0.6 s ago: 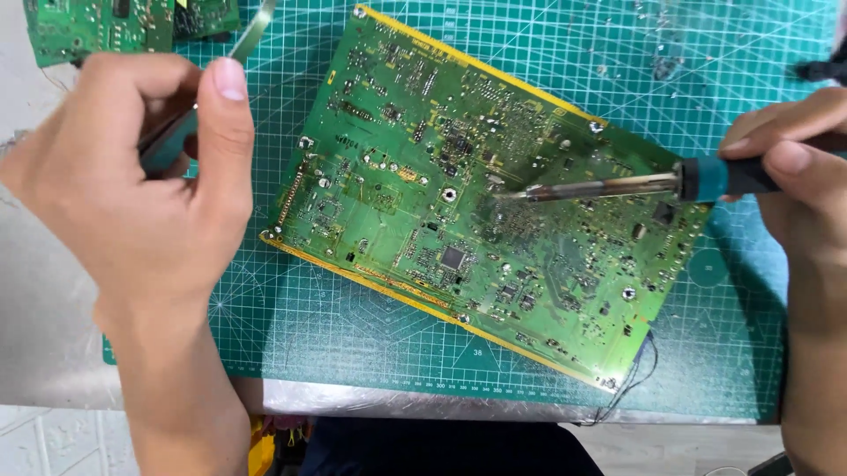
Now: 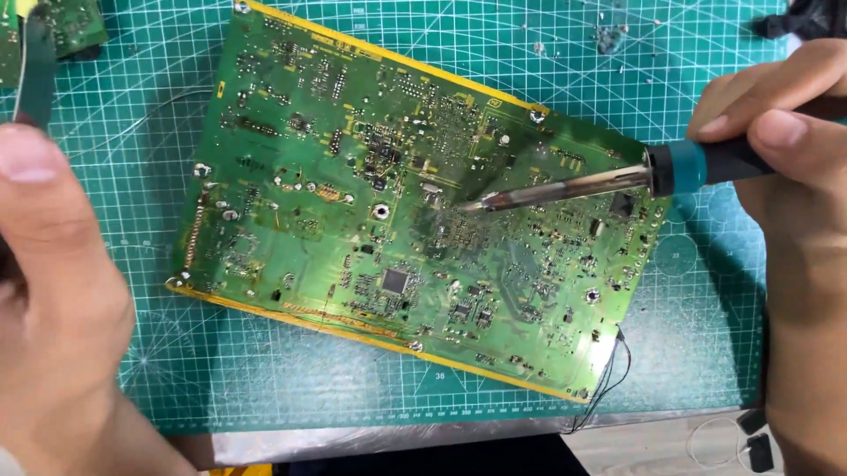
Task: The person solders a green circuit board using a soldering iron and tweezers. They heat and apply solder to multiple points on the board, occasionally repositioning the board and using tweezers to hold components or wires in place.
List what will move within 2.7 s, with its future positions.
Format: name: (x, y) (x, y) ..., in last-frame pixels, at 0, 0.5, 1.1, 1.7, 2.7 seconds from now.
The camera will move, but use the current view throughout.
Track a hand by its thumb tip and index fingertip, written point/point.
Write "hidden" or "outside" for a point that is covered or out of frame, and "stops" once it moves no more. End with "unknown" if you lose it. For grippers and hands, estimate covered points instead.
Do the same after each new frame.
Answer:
teal and black soldering iron: (715, 163) (717, 155) (713, 169) (707, 152) (744, 111)
curved metal tweezers: (29, 116) (41, 130) (82, 139) (75, 123) (126, 128)
left hand: (68, 132)/(85, 205) (39, 129)/(59, 172) (80, 134)/(91, 186) (72, 120)/(76, 156) (144, 129)/(129, 169)
right hand: (756, 119)/(725, 126) (756, 103)/(723, 116) (733, 120)/(712, 139) (734, 106)/(710, 121) (788, 21)/(770, 80)

